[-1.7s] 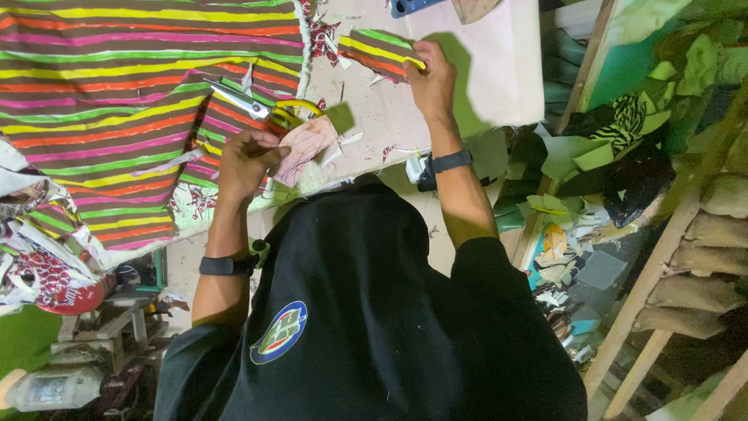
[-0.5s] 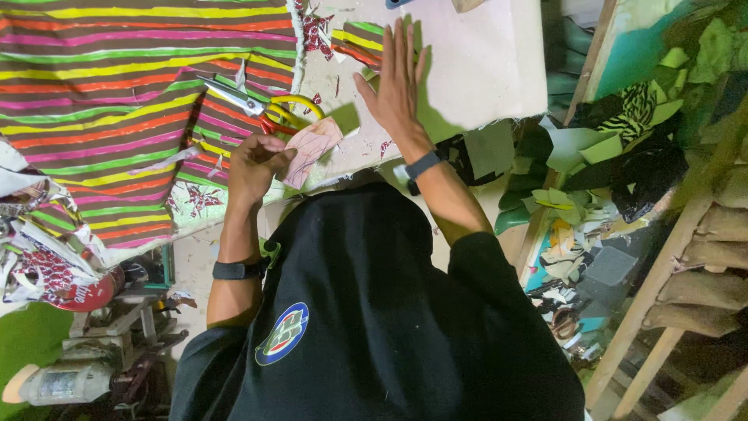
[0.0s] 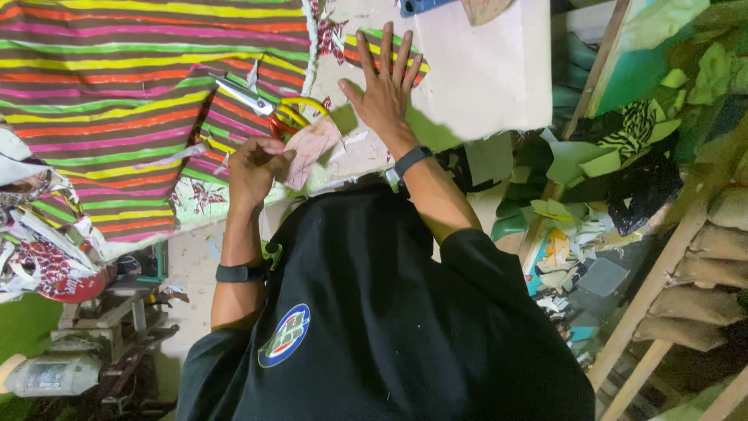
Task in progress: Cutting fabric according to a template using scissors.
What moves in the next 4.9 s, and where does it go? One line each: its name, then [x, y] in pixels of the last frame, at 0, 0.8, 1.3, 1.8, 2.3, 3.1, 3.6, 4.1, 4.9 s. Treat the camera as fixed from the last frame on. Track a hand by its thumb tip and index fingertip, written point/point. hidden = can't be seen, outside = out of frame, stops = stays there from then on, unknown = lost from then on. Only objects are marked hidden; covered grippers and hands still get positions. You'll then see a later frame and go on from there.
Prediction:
pink paper template: [310, 149] [263, 162] [160, 232] [111, 239] [89, 220] [95, 210] [258, 130] [260, 129] [260, 111]
red and yellow scissors: [272, 110] [272, 110] [272, 110] [272, 110] [272, 110] [272, 110] [272, 110] [272, 110] [317, 125]
large striped fabric sheet: [138, 94] [138, 94] [138, 94] [138, 94] [138, 94] [138, 94] [138, 94] [162, 119] [101, 142]
left hand: [290, 154]/[281, 147] [256, 161]/[246, 152] [191, 193]/[181, 185] [151, 194]/[142, 187] [133, 185]/[142, 178] [148, 164]/[154, 156] [147, 170]/[136, 165] [169, 178]/[122, 168] [85, 177]/[104, 161]
right hand: [338, 80]/[360, 35] [381, 88]/[402, 51] [267, 170]/[255, 153] [251, 164]/[253, 164] [247, 149]/[231, 131] [216, 147]/[218, 136] [311, 95]/[329, 91] [318, 90]/[330, 74] [361, 114]/[362, 84]

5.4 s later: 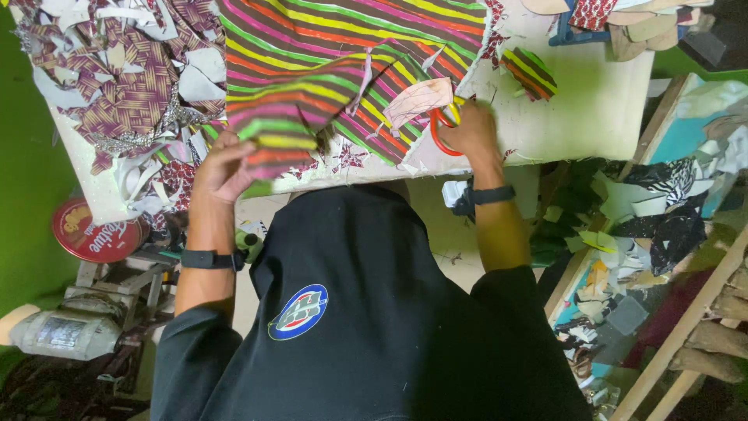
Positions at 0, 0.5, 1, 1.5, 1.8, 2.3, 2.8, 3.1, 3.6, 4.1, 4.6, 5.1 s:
red and yellow scissors: [442, 119] [507, 86] [357, 144] [312, 140] [288, 129] [259, 125] [250, 124] [239, 126] [231, 131] [202, 134] [207, 134] [211, 134]
large striped fabric sheet: [341, 68] [340, 58] [327, 52] [289, 53] [288, 51] [286, 55] [285, 54] [279, 55] [271, 57] [262, 61] [257, 59] [252, 60]
left hand: [251, 148]/[258, 117] [264, 119]/[253, 105] [236, 92]/[250, 94] [256, 126]/[247, 116] [270, 133]/[269, 125] [272, 136]/[272, 127] [289, 132]/[284, 127] [288, 133]/[279, 125] [287, 131]/[278, 125] [289, 135]/[279, 129] stops
right hand: [439, 126]/[459, 115] [497, 120]/[507, 113] [400, 166]/[379, 163] [372, 157]/[357, 165] [362, 148]/[354, 162] [360, 140]/[348, 156] [355, 133]/[351, 154] [355, 134]/[348, 153] [355, 140]/[348, 155] [356, 132]/[342, 156] [349, 137]/[342, 157] [350, 139]/[347, 154]

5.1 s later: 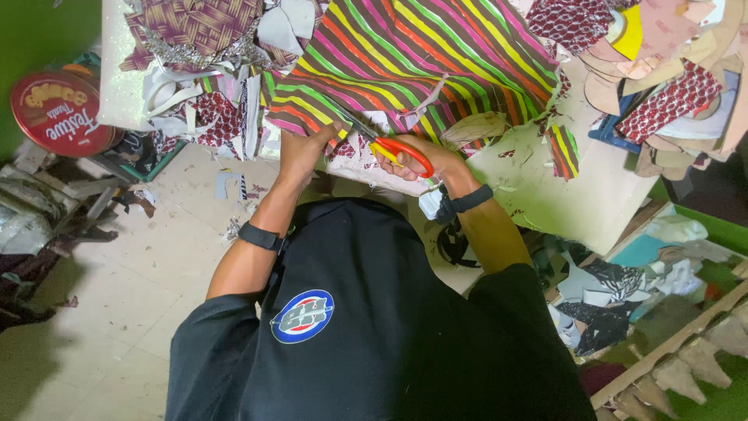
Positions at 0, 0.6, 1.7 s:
left hand: [337, 124]/[327, 111] [344, 131]/[337, 124] [352, 138]/[343, 125]

